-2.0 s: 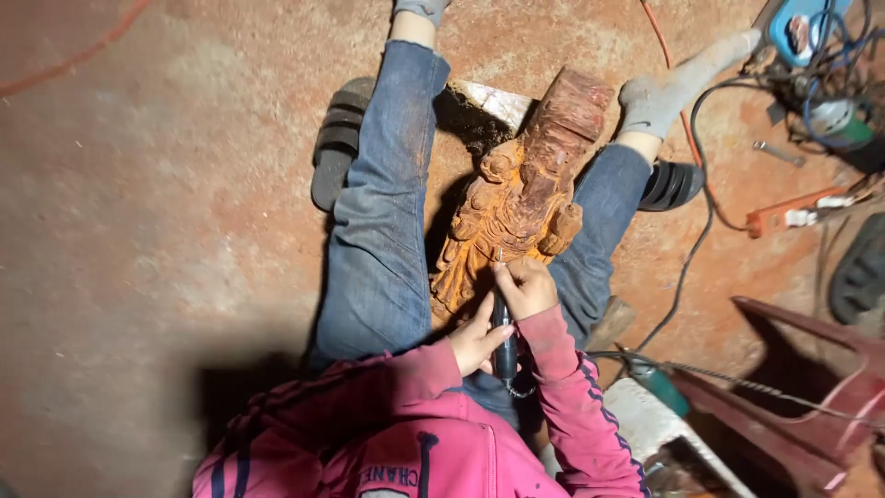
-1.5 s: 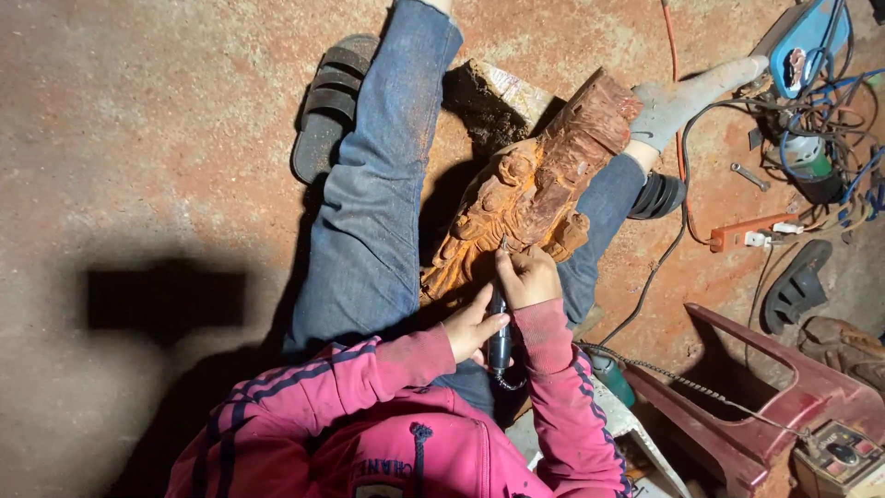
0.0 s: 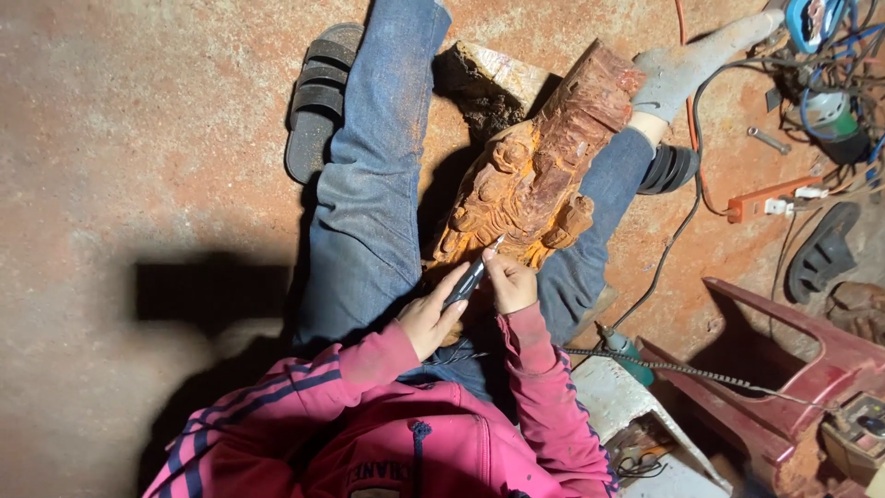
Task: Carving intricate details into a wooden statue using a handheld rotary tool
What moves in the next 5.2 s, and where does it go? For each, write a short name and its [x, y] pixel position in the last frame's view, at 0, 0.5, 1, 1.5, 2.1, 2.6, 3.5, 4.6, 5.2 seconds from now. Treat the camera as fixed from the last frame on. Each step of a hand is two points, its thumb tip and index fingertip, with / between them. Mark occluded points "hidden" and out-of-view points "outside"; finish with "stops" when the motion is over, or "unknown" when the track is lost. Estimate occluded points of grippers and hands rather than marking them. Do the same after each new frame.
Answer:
black rotary carving handpiece: [463, 286] [465, 286] [439, 269] [439, 249] [438, 250] [437, 261] [468, 286] stops
left hand: [465, 305]/[470, 264] [463, 302]/[474, 260] [447, 290]/[466, 251] [443, 263]/[479, 233] [441, 266]/[474, 232] [443, 279]/[467, 240] [472, 312]/[473, 266] [475, 308]/[477, 266] [484, 304]/[489, 259]
right hand: [485, 255]/[488, 285] [492, 249]/[481, 277] [471, 243]/[459, 254] [475, 234]/[454, 232] [473, 233]/[452, 233] [470, 235]/[454, 237] [486, 249]/[479, 278] stops

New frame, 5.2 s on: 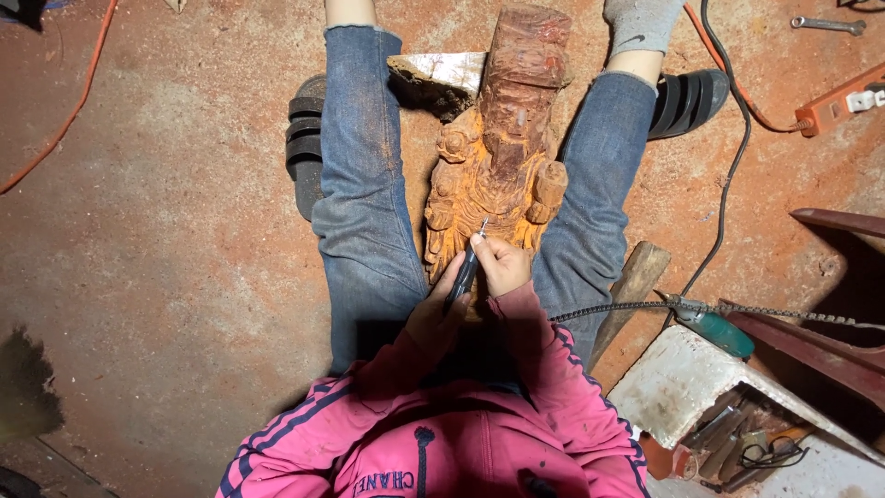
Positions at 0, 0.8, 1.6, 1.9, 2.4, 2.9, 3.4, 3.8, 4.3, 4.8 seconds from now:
black rotary carving handpiece: [460, 279] [463, 282] [449, 284] [445, 279] [437, 272] [433, 258] [432, 258] [433, 254] [486, 299] [547, 294]
left hand: [473, 295]/[469, 250] [474, 299]/[471, 253] [453, 304]/[459, 256] [448, 299]/[454, 251] [453, 285]/[460, 242] [442, 270]/[456, 231] [439, 271]/[457, 231] [433, 268]/[451, 230] [506, 333]/[494, 314] [561, 291]/[555, 281]
right hand: [474, 240]/[474, 266] [476, 242]/[474, 265] [473, 239]/[463, 250] [472, 238]/[461, 242] [469, 236]/[456, 244] [470, 226]/[454, 238] [472, 227]/[453, 243] [473, 223]/[454, 237] [479, 258]/[480, 275] [502, 242]/[521, 263]

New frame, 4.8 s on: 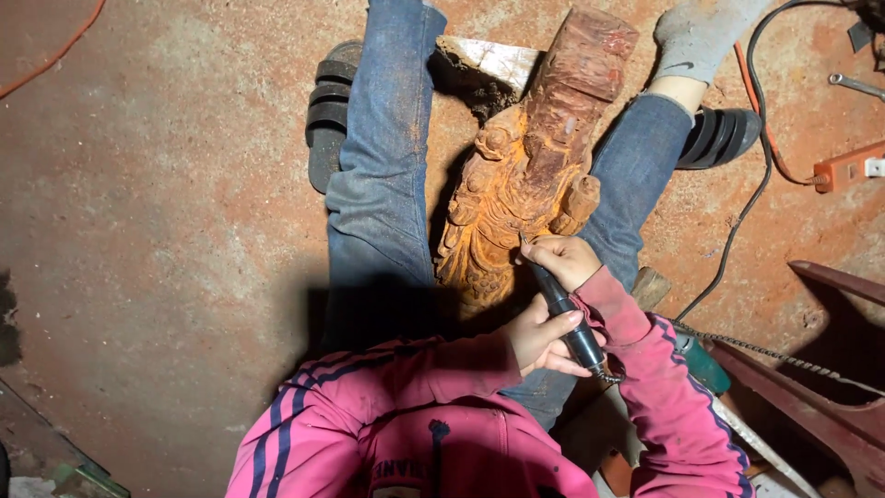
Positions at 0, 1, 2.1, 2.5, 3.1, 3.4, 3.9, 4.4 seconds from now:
black rotary carving handpiece: [563, 311] [569, 301] [520, 322] [528, 325] [545, 315] [548, 313] [553, 311] [554, 309]
left hand: [581, 312]/[571, 298] [584, 297]/[580, 290] [533, 330]/[528, 324] [542, 329]/[538, 324] [563, 316]/[554, 309] [568, 312]/[560, 310] [570, 308]/[561, 308] [573, 306]/[565, 307]
right hand: [525, 251]/[540, 275] [518, 240]/[537, 264] [511, 260]/[514, 278] [512, 260]/[518, 283] [516, 249]/[528, 276] [515, 249]/[531, 275] [513, 245]/[530, 270] [514, 242]/[527, 267]

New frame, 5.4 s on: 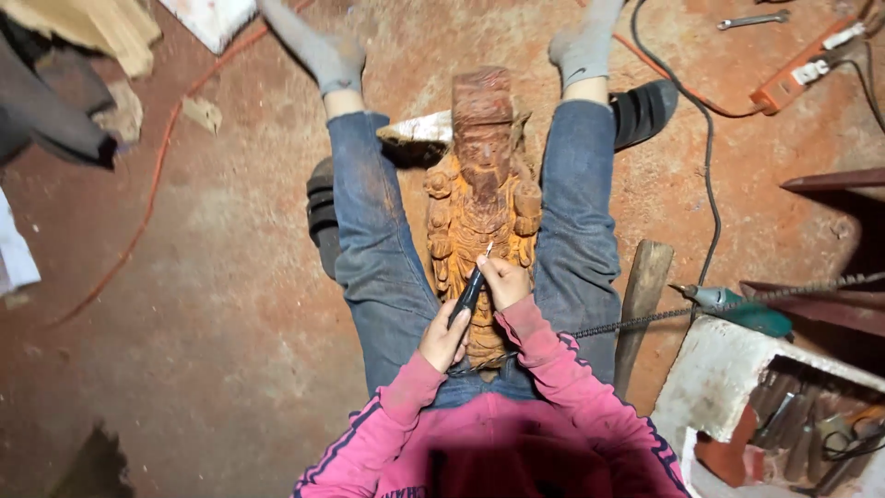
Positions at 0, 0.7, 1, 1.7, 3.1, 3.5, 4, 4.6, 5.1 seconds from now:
black rotary carving handpiece: [467, 299] [451, 292] [449, 288] [452, 290] [516, 297] [513, 295] [512, 293] [484, 304] [466, 299]
left hand: [461, 312]/[469, 305] [448, 307]/[452, 296] [447, 303]/[449, 293] [449, 305]/[453, 288] [536, 311]/[517, 279] [533, 309]/[516, 280] [529, 307]/[516, 277] [483, 299]/[494, 291] [466, 294]/[475, 282]
right hand: [476, 260]/[472, 274] [472, 253]/[468, 269] [470, 251]/[466, 267] [462, 255]/[461, 266] [480, 266]/[504, 271] [477, 265]/[502, 270] [474, 263]/[502, 268] [490, 260]/[491, 281] [481, 258]/[477, 275]

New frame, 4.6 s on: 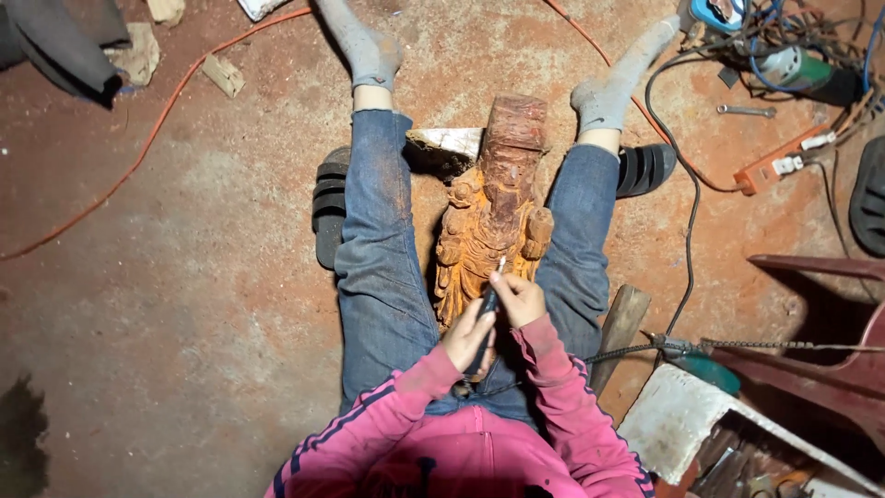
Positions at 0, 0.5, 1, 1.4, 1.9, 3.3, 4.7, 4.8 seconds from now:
black rotary carving handpiece: [484, 318] [466, 311] [464, 310] [463, 307] [468, 309] [494, 324] [491, 335] [494, 335]
left hand: [485, 312]/[495, 307] [470, 305]/[477, 296] [464, 305]/[473, 297] [464, 303]/[472, 295] [469, 302]/[479, 296] [495, 311]/[494, 301] [499, 336]/[487, 303] [498, 338]/[490, 305]
right hand: [494, 276]/[491, 297] [484, 274]/[477, 291] [479, 274]/[472, 290] [483, 270]/[473, 288] [484, 269]/[477, 287] [488, 272]/[480, 289] [496, 294]/[490, 308] [502, 294]/[493, 305]

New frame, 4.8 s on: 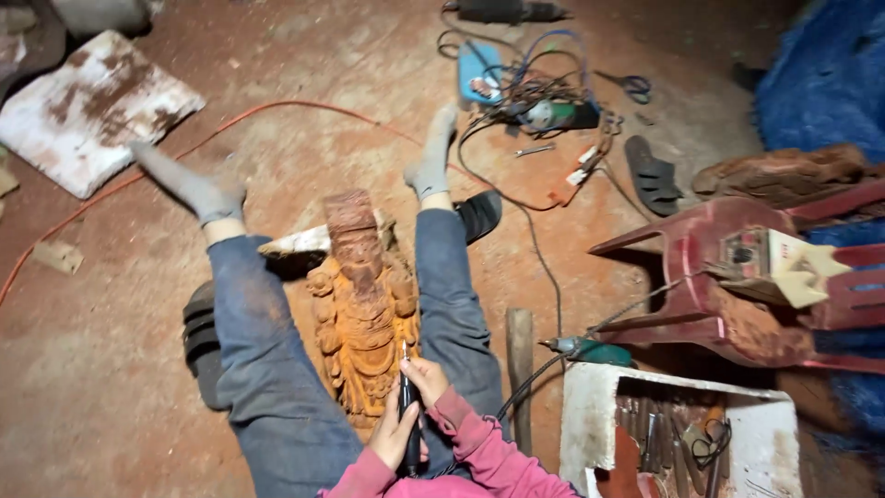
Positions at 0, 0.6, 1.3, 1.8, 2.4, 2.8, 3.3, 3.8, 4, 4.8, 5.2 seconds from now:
black rotary carving handpiece: [409, 408] [449, 456] [380, 483] [400, 444] [368, 406] [338, 393] stops
left hand: [412, 409]/[399, 380] [401, 354]/[391, 322] [399, 394]/[394, 359] [389, 412]/[388, 372] [376, 419]/[347, 380] [347, 400]/[338, 365] [340, 393]/[336, 359] stops
right hand: [404, 365]/[400, 379] [447, 408]/[439, 419] [368, 425]/[373, 442] [376, 390]/[380, 398] [356, 368]/[367, 383] [342, 361]/[354, 381] [345, 353]/[355, 374] [342, 354]/[355, 376] [340, 355]/[354, 377] [341, 355]/[353, 378] [348, 352]/[357, 375]

